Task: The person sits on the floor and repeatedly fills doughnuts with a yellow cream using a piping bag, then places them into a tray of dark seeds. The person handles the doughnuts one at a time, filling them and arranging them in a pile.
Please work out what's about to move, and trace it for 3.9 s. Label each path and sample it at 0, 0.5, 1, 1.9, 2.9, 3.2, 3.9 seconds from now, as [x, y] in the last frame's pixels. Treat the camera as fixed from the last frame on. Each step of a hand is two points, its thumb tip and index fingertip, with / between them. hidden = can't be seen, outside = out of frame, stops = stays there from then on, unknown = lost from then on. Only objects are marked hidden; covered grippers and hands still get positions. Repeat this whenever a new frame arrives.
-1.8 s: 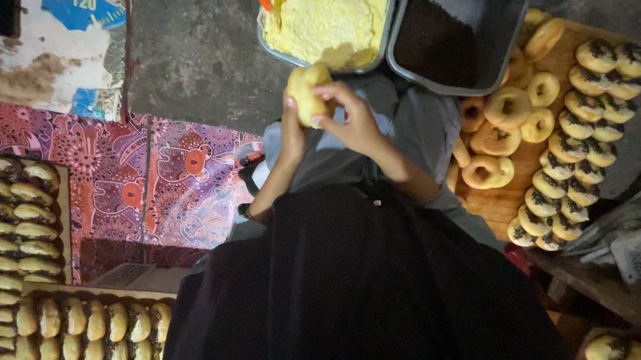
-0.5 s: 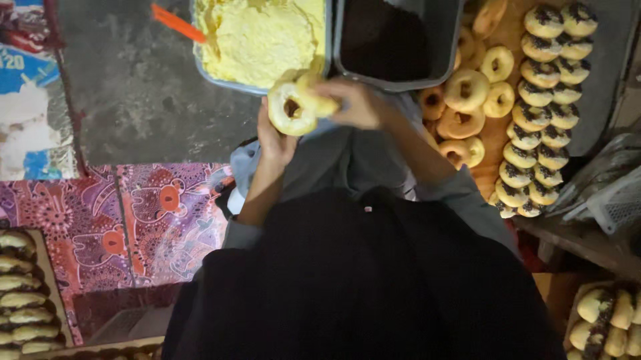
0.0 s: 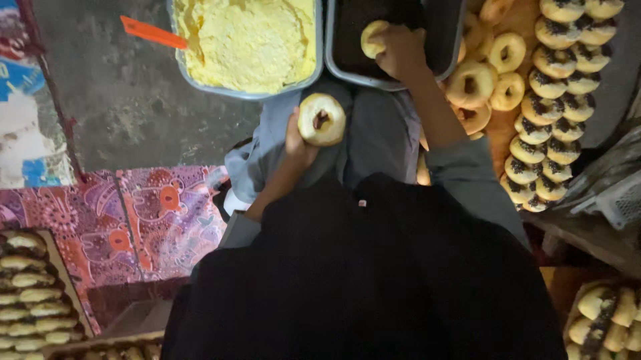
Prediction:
ring doughnut: [377, 39] [477, 144] [484, 210] hidden [490, 209] stops
ring doughnut: [320, 119] [326, 116] [342, 112] [368, 80] [475, 155] [487, 191] [482, 176]
left hand: [295, 114]/[318, 109] [294, 103]/[316, 99] [308, 98]/[331, 95] [310, 109]/[325, 106] [312, 103]/[334, 101] [317, 97]/[339, 98] [316, 100]/[339, 100]
right hand: [385, 51]/[383, 36] [489, 160]/[487, 144] [505, 224]/[495, 215] [384, 72]/[378, 62] [482, 171]/[484, 157] [483, 205]/[494, 203] [455, 164]/[460, 155]

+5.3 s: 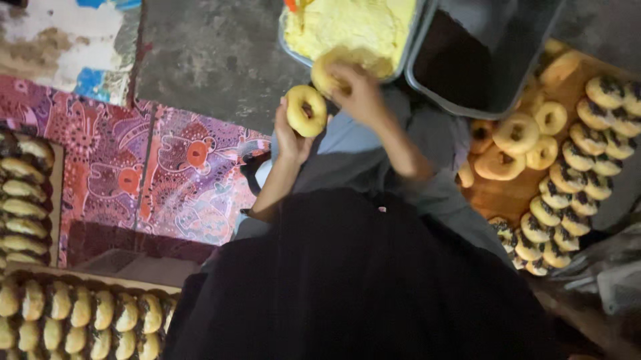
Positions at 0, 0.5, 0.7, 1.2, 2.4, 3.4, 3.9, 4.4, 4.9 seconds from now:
ring doughnut: [332, 74] [321, 60] [343, 55] [339, 60] [367, 94] [449, 71] [499, 176] [507, 238] [496, 239]
ring doughnut: [306, 110] [301, 101] [306, 104] [317, 98] [336, 101] [376, 121] [372, 122] [393, 129] [406, 168]
left hand: [280, 96]/[305, 94] [269, 93]/[295, 84] [272, 95]/[299, 88] [290, 96]/[313, 86] [316, 95]/[341, 85] [356, 106]/[379, 107] [358, 106]/[379, 107] [386, 112]/[409, 116] [410, 139]/[414, 151]
right hand: [332, 88]/[331, 68] [323, 87]/[315, 67] [332, 72]/[328, 50] [336, 85]/[332, 64] [361, 110]/[370, 88] [446, 81]/[444, 66] [503, 193]/[507, 178] [511, 250]/[514, 248] [436, 166]/[433, 147]

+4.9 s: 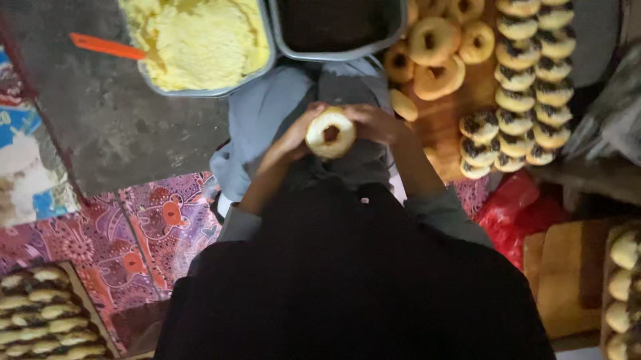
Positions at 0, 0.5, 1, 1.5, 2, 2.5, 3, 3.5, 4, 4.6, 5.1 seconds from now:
ring doughnut: [330, 133] [308, 27] [368, 61] [487, 118] [485, 118] [485, 118] [479, 116] [481, 111] [483, 105] stops
ring doughnut: hidden hidden hidden hidden hidden hidden hidden hidden hidden [478, 48] [295, 89]
ring doughnut: hidden hidden hidden hidden hidden hidden hidden hidden hidden [458, 56] [256, 128]
left hand: [315, 106]/[330, 113] [266, 100]/[287, 94] [262, 100]/[286, 94] [287, 101]/[312, 96] [290, 103]/[314, 98] [290, 102]/[315, 98] [288, 101]/[313, 97] [292, 98]/[317, 93] [294, 97]/[320, 92] [302, 100]/[323, 92] [248, 125]/[243, 121]
right hand: [347, 117]/[335, 102] [305, 28]/[303, 15] [393, 60]/[383, 47] [496, 126]/[512, 120] [490, 136]/[515, 120] [465, 141]/[511, 124] [462, 126]/[508, 98] [466, 102]/[492, 87] [453, 82]/[466, 69] [471, 55]/[495, 52] [290, 103]/[297, 81]

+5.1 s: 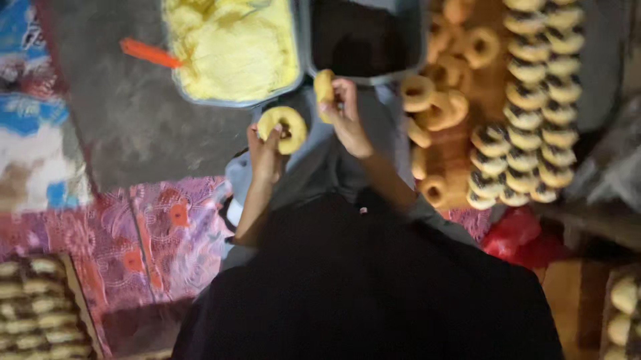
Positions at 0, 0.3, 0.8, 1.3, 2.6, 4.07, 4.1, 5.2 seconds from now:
ring doughnut: [324, 96] [225, 109] [225, 82] [218, 92] [247, 103] [394, 74] [402, 80] [493, 122]
ring doughnut: [281, 130] [223, 151] [217, 140] [219, 134] [232, 124] [301, 124] [302, 124] [339, 137]
left hand: [275, 126]/[270, 122] [197, 148]/[221, 136] [197, 144]/[217, 126] [202, 137]/[218, 120] [217, 127]/[234, 109] [278, 124]/[296, 114] [278, 123]/[296, 114] [319, 112]/[340, 117]
right hand: [319, 108]/[327, 89] [236, 122]/[219, 104] [232, 101]/[214, 91] [231, 118]/[217, 108] [249, 119]/[247, 99] [420, 79]/[410, 64] [426, 88]/[418, 71] [367, 127]/[355, 116]

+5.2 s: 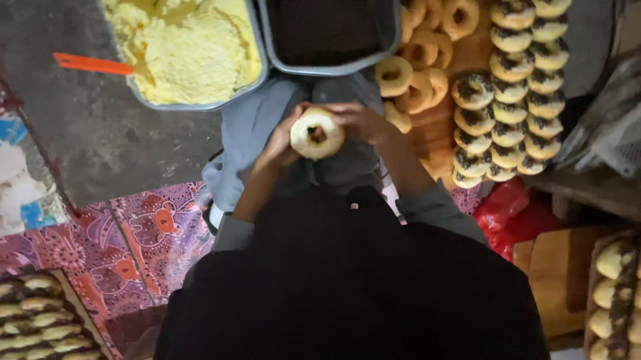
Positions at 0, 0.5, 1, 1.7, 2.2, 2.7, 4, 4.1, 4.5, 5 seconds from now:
ring doughnut: [317, 133] [315, 31] [380, 73] [491, 81] [477, 78] [459, 73] stops
ring doughnut: hidden hidden hidden hidden hidden hidden [184, 88] [181, 79] [178, 134] [177, 106]
left hand: [296, 106]/[318, 109] [266, 109]/[291, 104] [269, 106]/[297, 103] [300, 101]/[327, 97] [296, 100]/[324, 97] [289, 101]/[316, 97] [174, 160]/[189, 140] [179, 160]/[193, 138] [179, 150]/[193, 128] [178, 150]/[192, 129]
right hand: [348, 117]/[335, 106] [329, 47]/[321, 31] [417, 70]/[405, 63] [499, 90]/[496, 88] [480, 36]/[498, 35] outside [191, 99]/[177, 86] [196, 97]/[181, 83] [200, 145]/[179, 139] [199, 120]/[177, 115]

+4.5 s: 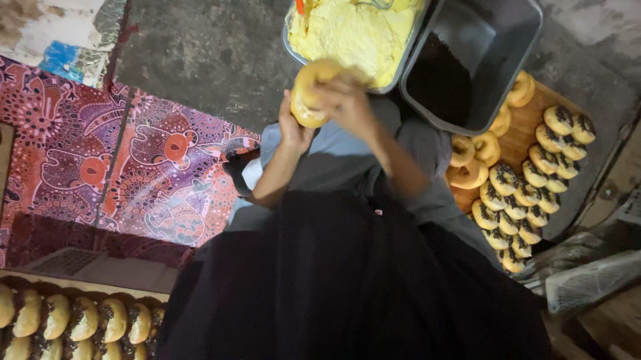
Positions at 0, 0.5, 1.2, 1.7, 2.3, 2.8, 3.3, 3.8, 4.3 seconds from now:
ring doughnut: [322, 82] [342, 64] [351, 112] [405, 106] [439, 74] [450, 104] [509, 185] [516, 182] [516, 182]
ring doughnut: [309, 106] [315, 105] [330, 109] [350, 113] [370, 125] [371, 131] [375, 128] [370, 133] [441, 97]
left hand: [284, 93]/[309, 86] [288, 92]/[313, 86] [315, 98]/[336, 93] [328, 104]/[350, 100] [349, 110]/[372, 111] [352, 115]/[373, 118] [363, 107]/[383, 114] [361, 115]/[377, 125] [393, 110]/[402, 127]
right hand: [323, 103]/[318, 86] [339, 86]/[332, 69] [351, 133]/[355, 112] [386, 112]/[399, 93] [441, 73]/[443, 64] [457, 110]/[452, 104] [509, 197]/[521, 195] [494, 180]/[505, 174] [441, 99]/[439, 92]

